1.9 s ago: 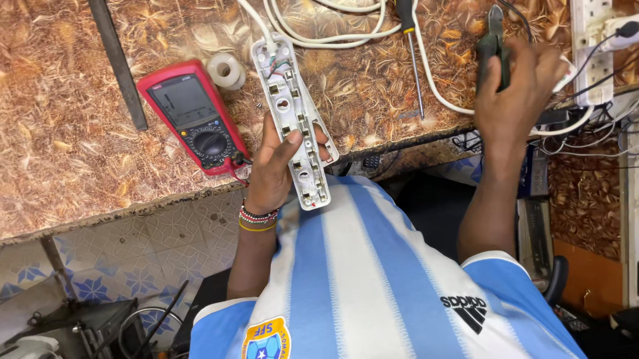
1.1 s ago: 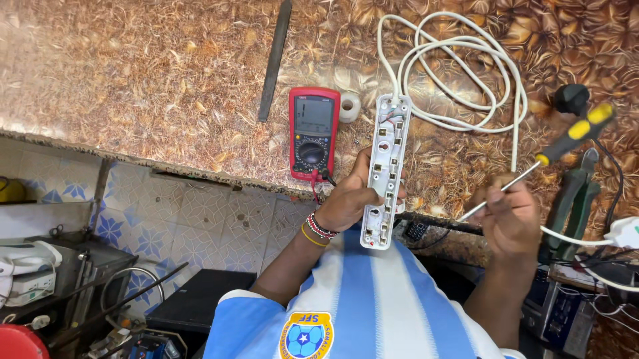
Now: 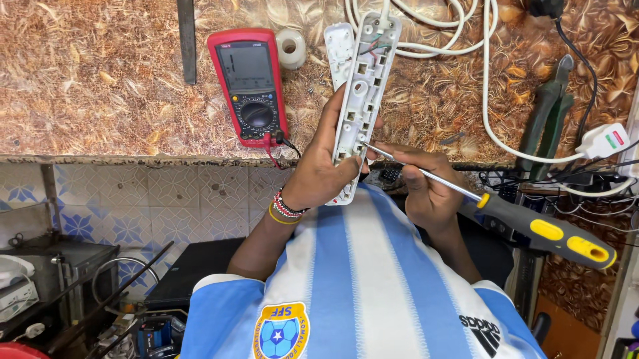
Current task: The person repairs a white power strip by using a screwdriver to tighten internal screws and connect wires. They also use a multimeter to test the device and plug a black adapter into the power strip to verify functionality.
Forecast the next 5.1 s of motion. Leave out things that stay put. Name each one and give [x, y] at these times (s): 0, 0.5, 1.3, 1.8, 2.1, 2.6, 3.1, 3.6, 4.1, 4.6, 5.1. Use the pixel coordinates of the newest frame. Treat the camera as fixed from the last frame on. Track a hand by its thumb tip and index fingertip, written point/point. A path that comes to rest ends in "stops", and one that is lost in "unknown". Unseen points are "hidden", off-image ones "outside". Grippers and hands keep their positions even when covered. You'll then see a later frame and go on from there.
opened white power strip with cord: [361, 107] [346, 112] [348, 111] [346, 116] [345, 112] [363, 110] [363, 99] [365, 96] [365, 97] [362, 102] [364, 105]
screwdriver with grey and yellow handle: [483, 201] [461, 198] [456, 186] [457, 185] [453, 188] [466, 198] [484, 188] [483, 188] [485, 186] [473, 194] [476, 195]
left hand: [358, 162]/[347, 88] [351, 154]/[334, 88] [343, 150]/[345, 110] [344, 150]/[352, 131] [347, 144]/[351, 125] [364, 142]/[367, 107] [367, 153]/[367, 104] [367, 152]/[364, 100] [364, 154]/[365, 103] [360, 155]/[362, 105] [365, 152]/[365, 107]
right hand: [413, 166]/[400, 156] [393, 160]/[385, 148] [389, 158]/[383, 140] [389, 158]/[383, 143] [385, 160]/[380, 143] [398, 153]/[390, 140] [411, 154]/[408, 146] [404, 153]/[400, 145] stops

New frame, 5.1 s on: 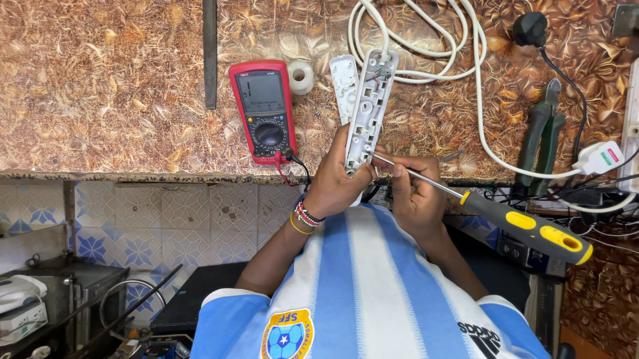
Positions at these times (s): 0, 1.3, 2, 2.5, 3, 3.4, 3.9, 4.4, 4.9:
left hand: [368, 165]/[367, 125] [367, 167]/[369, 132] [373, 165]/[374, 140] [371, 163]/[369, 147] [366, 173]/[367, 147] [365, 174]/[374, 141] stops

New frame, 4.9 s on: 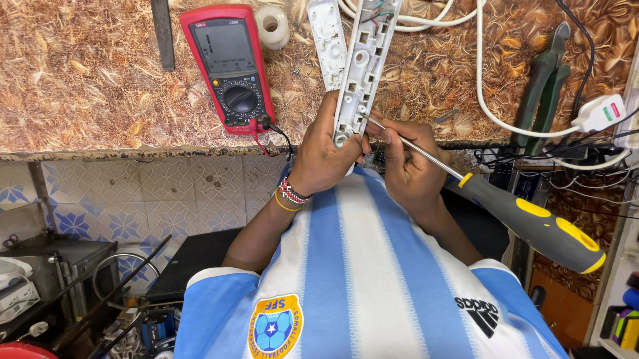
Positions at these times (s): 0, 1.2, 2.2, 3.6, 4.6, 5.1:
opened white power strip with cord: [360, 75] [359, 77] [356, 75] [352, 76] [326, 98] [330, 100]
screwdriver with grey and yellow handle: [472, 185] [473, 212] [479, 196] [391, 120] [372, 115] [374, 109]
left hand: [357, 140]/[362, 104] [365, 130]/[366, 105] [365, 125]/[367, 108] [357, 117]/[362, 97] [336, 90]/[339, 82] [338, 89]/[343, 83]
right hand: [394, 130]/[390, 118] [393, 145]/[386, 134] [399, 145]/[390, 133] [362, 159]/[357, 140] [357, 160]/[357, 150] [356, 157]/[354, 151]

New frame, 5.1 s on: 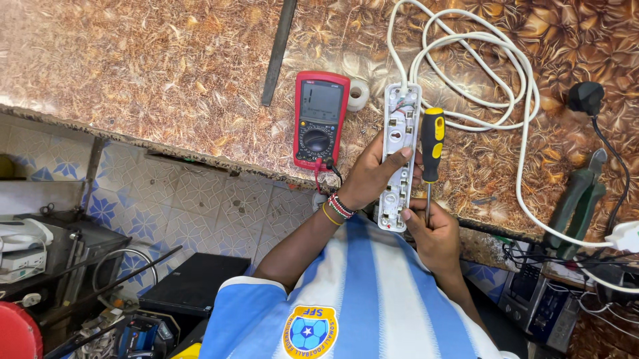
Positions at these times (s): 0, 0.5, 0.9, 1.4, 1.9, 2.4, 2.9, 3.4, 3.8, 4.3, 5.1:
opened white power strip with cord: [398, 158] [408, 159] [407, 164] [405, 164] [404, 162] [410, 159] [422, 164] [426, 167] [422, 167] [416, 166] [421, 161]
screwdriver with grey and yellow handle: [430, 175] [442, 174] [511, 185] [528, 239] [527, 241] [529, 239] [534, 242] [541, 245] [539, 253] [534, 260] [529, 253]
left hand: [409, 150]/[412, 147] [420, 167]/[424, 175] [404, 160]/[425, 171] [421, 180]/[427, 181] [423, 181]/[426, 177] [421, 168]/[422, 181] [402, 147]/[432, 200] [406, 152]/[432, 201] [405, 145]/[433, 204] [399, 148]/[433, 196] [403, 154]/[446, 164]
right hand: [405, 211]/[403, 206] [423, 210]/[409, 211] [465, 212]/[438, 209] [473, 216]/[451, 208] [465, 206]/[458, 200] [462, 200]/[455, 191] [479, 191]/[472, 183] [485, 193]/[477, 183] [483, 199]/[474, 191] [475, 207]/[468, 197] [468, 203]/[462, 197]

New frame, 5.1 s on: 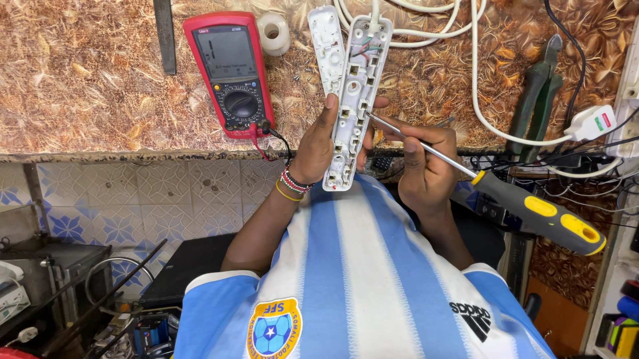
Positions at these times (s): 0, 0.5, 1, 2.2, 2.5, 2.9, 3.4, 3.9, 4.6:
screwdriver with grey and yellow handle: [482, 179] [483, 180] [491, 187] [479, 192] [474, 191] [487, 184] [478, 180] [483, 174] [490, 170]
left hand: [332, 100]/[385, 99] [330, 100]/[383, 103] [327, 99]/[379, 118] [325, 95]/[376, 110] [325, 95]/[377, 108] [324, 96]/[375, 106] stops
right hand: [414, 140]/[407, 133] [415, 145]/[407, 138] [414, 154]/[403, 149] [401, 156]/[390, 149] [393, 156]/[385, 150] [419, 150]/[405, 142] [401, 153]/[395, 144] [403, 150]/[399, 145] [414, 151]/[407, 150]

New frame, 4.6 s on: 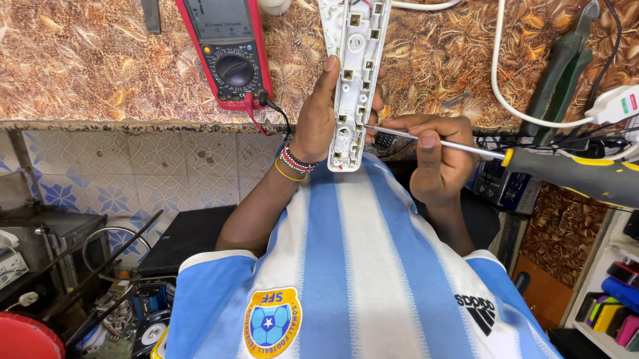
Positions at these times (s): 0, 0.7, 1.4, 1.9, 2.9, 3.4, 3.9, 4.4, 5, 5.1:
opened white power strip with cord: [356, 69] [357, 68] [355, 79] [350, 92] [363, 98] [358, 90] [338, 60] stops
screwdriver with grey and yellow handle: [512, 159] [511, 155] [495, 163] [507, 157] [509, 156] [515, 157] [494, 194] [490, 189] [500, 191] [502, 192]
left hand: [333, 61]/[386, 75] [333, 61]/[386, 74] [339, 67]/[384, 77] [347, 72]/[373, 69] [344, 67]/[384, 101] [332, 62]/[381, 94] [309, 23]/[370, 36] [307, 25]/[364, 29] [305, 26]/[372, 41] [305, 26]/[366, 36]
right hand: [427, 134]/[419, 131] [421, 137]/[412, 133] [425, 114]/[416, 106] [433, 117]/[421, 111] [448, 101]/[439, 88] [449, 112]/[437, 101] [410, 167]/[404, 158] [405, 166]/[399, 159] [415, 164]/[406, 159] [416, 164]/[409, 158]

